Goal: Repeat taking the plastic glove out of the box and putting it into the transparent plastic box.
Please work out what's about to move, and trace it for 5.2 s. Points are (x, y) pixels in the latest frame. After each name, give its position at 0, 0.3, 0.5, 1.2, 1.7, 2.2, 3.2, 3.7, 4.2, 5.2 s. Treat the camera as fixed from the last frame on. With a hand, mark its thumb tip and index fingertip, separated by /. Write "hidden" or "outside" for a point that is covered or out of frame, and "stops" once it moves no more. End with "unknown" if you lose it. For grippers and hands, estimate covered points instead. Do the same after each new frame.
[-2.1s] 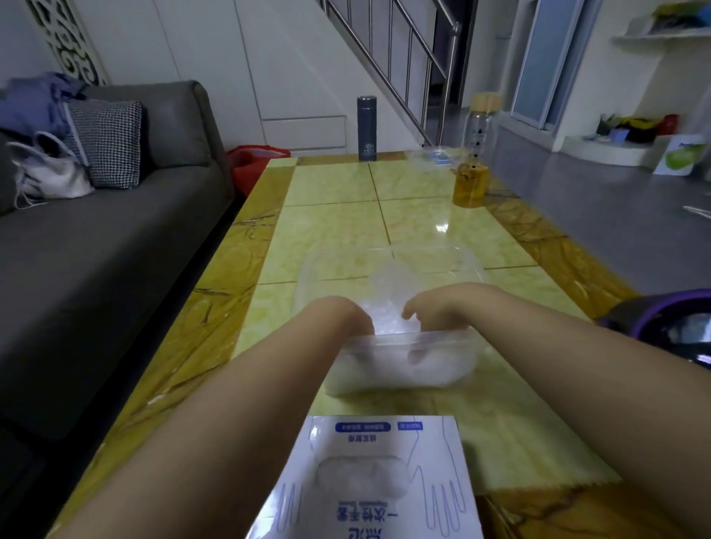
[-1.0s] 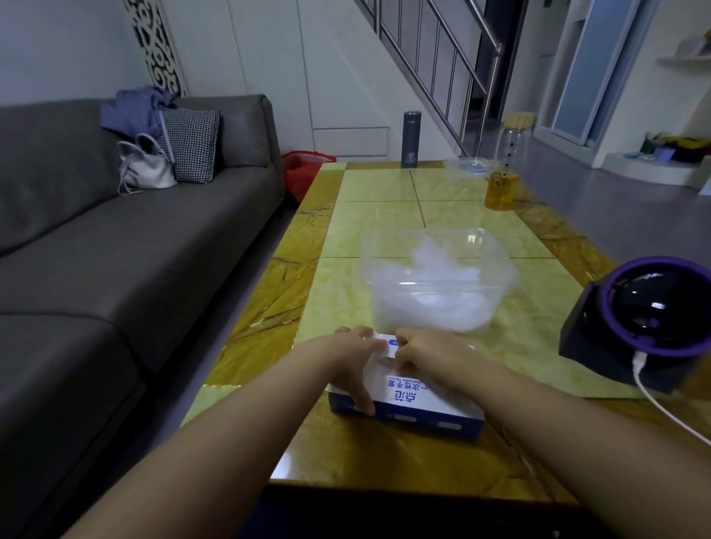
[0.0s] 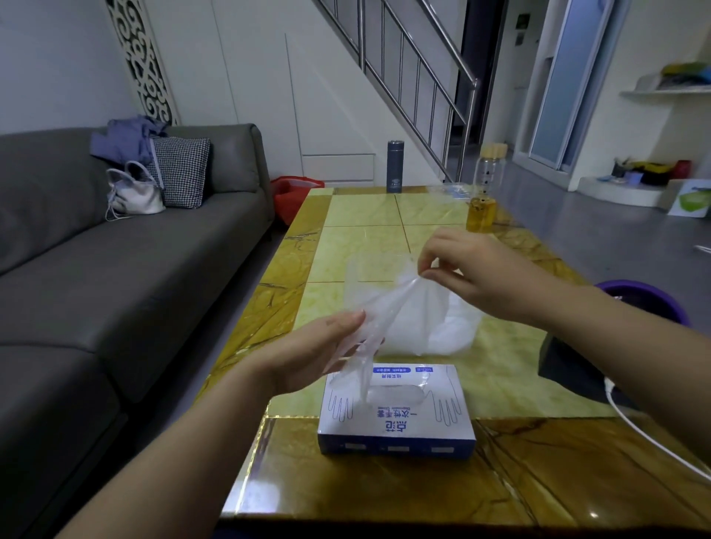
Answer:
clear plastic glove: (383, 325) (366, 322) (359, 289) (386, 245) (410, 278) (414, 302) hidden hidden hidden hidden
clear plastic glove: hidden hidden hidden hidden hidden hidden hidden (397, 350) (384, 326) (385, 270)
left hand: (374, 316)/(386, 324) (388, 291)/(402, 300) (370, 265)/(387, 270) (357, 219)/(371, 210) (327, 224)/(304, 194) (409, 327)/(408, 302) (373, 408)/(382, 363) (376, 422)/(374, 365) (373, 276)/(389, 298) (371, 264)/(378, 227)
right hand: (423, 269)/(421, 273) (411, 280)/(405, 281) (422, 255)/(433, 240) (417, 203)/(429, 176) (444, 282)/(430, 253) (426, 280)/(418, 264) (400, 393)/(381, 378) (397, 291)/(394, 293) (425, 278)/(421, 281) (416, 256)/(393, 224)

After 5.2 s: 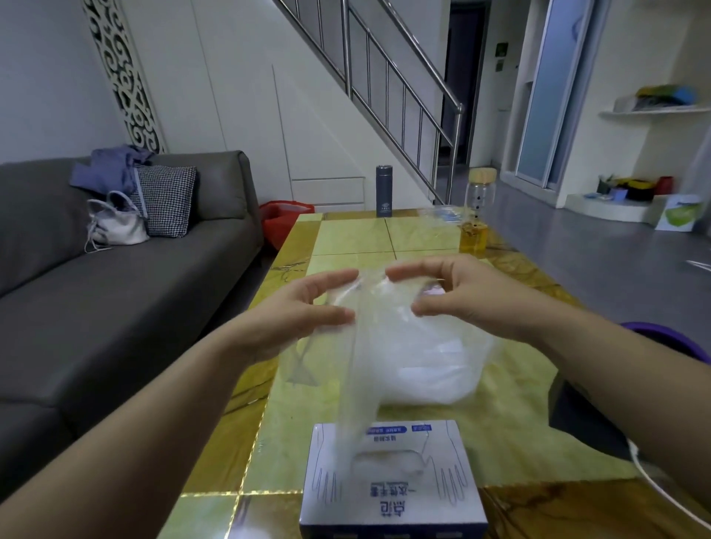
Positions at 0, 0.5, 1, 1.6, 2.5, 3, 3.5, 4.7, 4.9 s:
clear plastic glove: (372, 328) (412, 330) (414, 346) (411, 355) hidden hidden hidden hidden hidden
clear plastic glove: hidden hidden hidden hidden hidden (385, 405) (359, 358) (396, 274) (403, 321)
left hand: (357, 317)/(364, 271) (404, 319)/(412, 304) (400, 360)/(403, 353) (394, 337)/(400, 327) (367, 506)/(372, 421) (370, 509)/(371, 425) (365, 341)/(383, 357) (325, 261)/(323, 259) (319, 251)/(317, 236)
right hand: (407, 308)/(380, 272) (447, 334)/(437, 297) (425, 337)/(413, 315) (419, 338)/(406, 307) (398, 449)/(397, 456) (413, 323)/(403, 328) (428, 332)/(424, 333) (437, 272)/(433, 235) (442, 320)/(428, 285)

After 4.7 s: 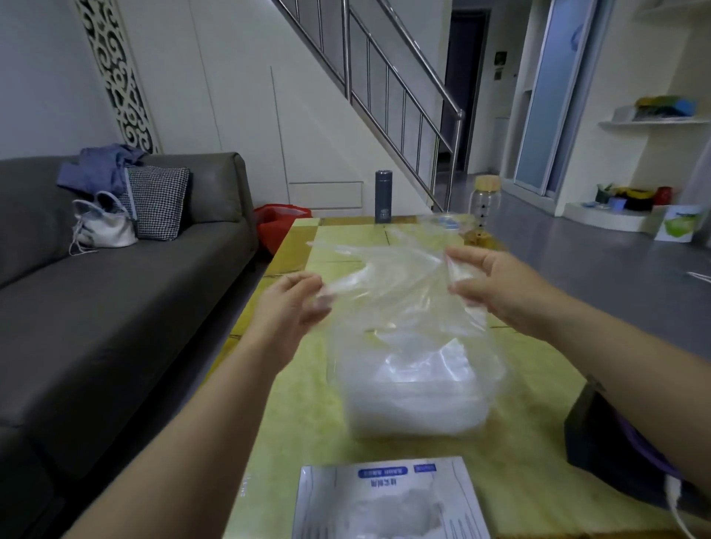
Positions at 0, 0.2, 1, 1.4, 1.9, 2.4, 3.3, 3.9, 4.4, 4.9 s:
clear plastic glove: (400, 291) (405, 341) (425, 359) (431, 308) (423, 327) (420, 346) (414, 333) (410, 362) (411, 364) hidden
left hand: (320, 275)/(318, 273) (314, 265)/(312, 248) (419, 348)/(402, 330) (414, 311)/(418, 306) (351, 266)/(357, 236) (411, 388)/(402, 352) (368, 358)/(388, 349) (396, 390)/(401, 377) (392, 373)/(403, 360) outside/(376, 478)
right hand: (446, 291)/(441, 248) (449, 342)/(433, 301) (433, 352)/(410, 324) (432, 288)/(411, 250) (452, 332)/(440, 291) (432, 334)/(424, 301) (452, 349)/(437, 300) (418, 368)/(397, 333) (422, 362)/(405, 328) (391, 505)/(394, 492)

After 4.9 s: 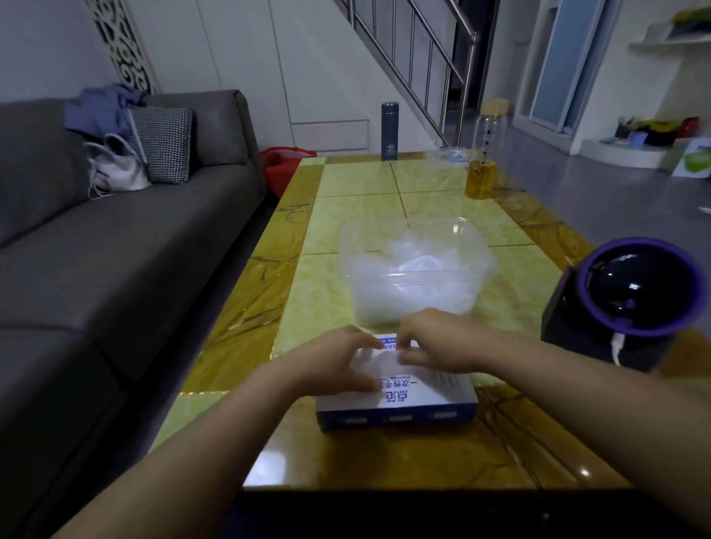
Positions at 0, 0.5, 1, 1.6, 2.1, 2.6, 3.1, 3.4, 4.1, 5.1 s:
white and blue glove box: (396, 382) (396, 382) (396, 382) (396, 382) (396, 382) (396, 382) (396, 382) (396, 382) (406, 360) (418, 402)
clear plastic glove: hidden (383, 290) (379, 230) (393, 226) (417, 253) (416, 274) (410, 266) hidden hidden hidden
left hand: (380, 386)/(382, 344) (399, 351)/(393, 300) (368, 222)/(362, 193) (339, 208)/(312, 195) (397, 282)/(405, 267) (397, 283)/(415, 278) (392, 262)/(390, 261) (381, 283)/(392, 272) (376, 299)/(393, 271) (418, 427)/(407, 350)
right hand: (393, 354)/(396, 350) (416, 229)/(401, 232) (442, 209)/(457, 185) (439, 227)/(441, 185) (436, 271)/(433, 224) (427, 298)/(417, 259) (414, 248)/(406, 248) (399, 362)/(390, 362) (407, 331)/(405, 328) (409, 376)/(410, 373)

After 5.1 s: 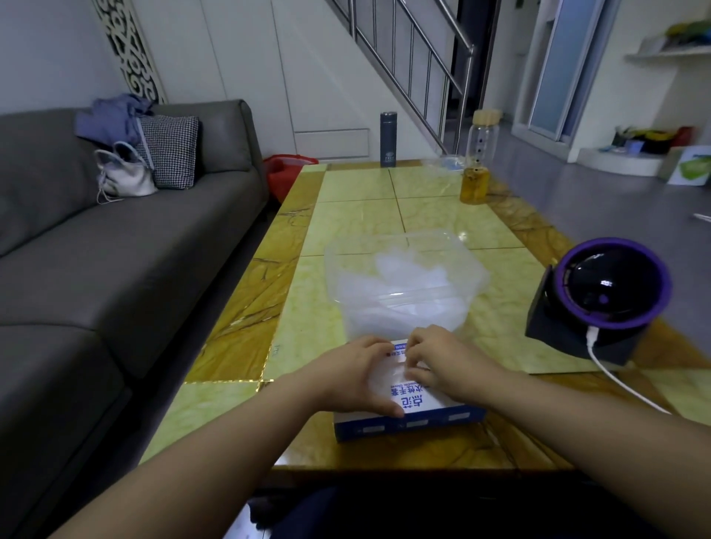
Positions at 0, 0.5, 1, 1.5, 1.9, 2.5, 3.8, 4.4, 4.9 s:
clear plastic glove: hidden (403, 267) (376, 244) (362, 213) (382, 249) (397, 270) (402, 284) hidden hidden
left hand: (404, 410)/(397, 341) (415, 329)/(409, 310) (364, 217)/(381, 218) (330, 192)/(357, 195) (342, 238)/(339, 223) (346, 197)/(348, 175) (386, 276)/(395, 265) (398, 398)/(397, 343) (392, 305)/(414, 294)
right hand: (397, 365)/(399, 363) (428, 210)/(428, 216) (438, 199)/(434, 232) (393, 198)/(393, 164) (415, 241)/(396, 198) (425, 251)/(405, 213) (410, 271)/(396, 244) (395, 344)/(397, 346) (432, 262)/(427, 262)

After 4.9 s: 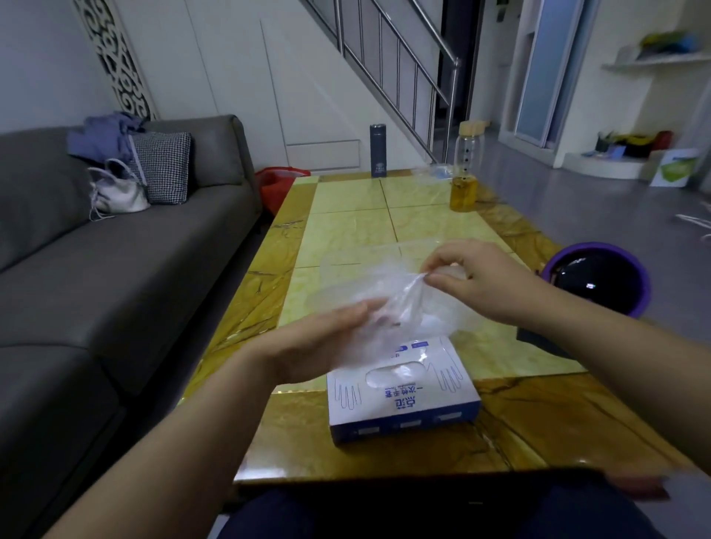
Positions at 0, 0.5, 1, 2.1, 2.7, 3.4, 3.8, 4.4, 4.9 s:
clear plastic glove: (391, 309) (394, 279) (373, 269) (401, 295) (390, 301) hidden hidden hidden hidden
clear plastic glove: hidden hidden hidden hidden hidden hidden hidden (387, 360) (390, 320)
left hand: (383, 315)/(405, 303) (369, 269)/(379, 254) (362, 235)/(358, 219) (388, 310)/(402, 302) (360, 311)/(354, 299) (366, 307)/(380, 298) (384, 406)/(389, 356) (383, 409)/(380, 361) (387, 407)/(392, 349)
right hand: (421, 272)/(416, 271) (417, 252)/(433, 231) (401, 251)/(384, 211) (408, 305)/(391, 278) (422, 334)/(401, 283) (397, 354)/(387, 355) (403, 374)/(409, 385) (386, 347)/(383, 338) (402, 260)/(403, 264)

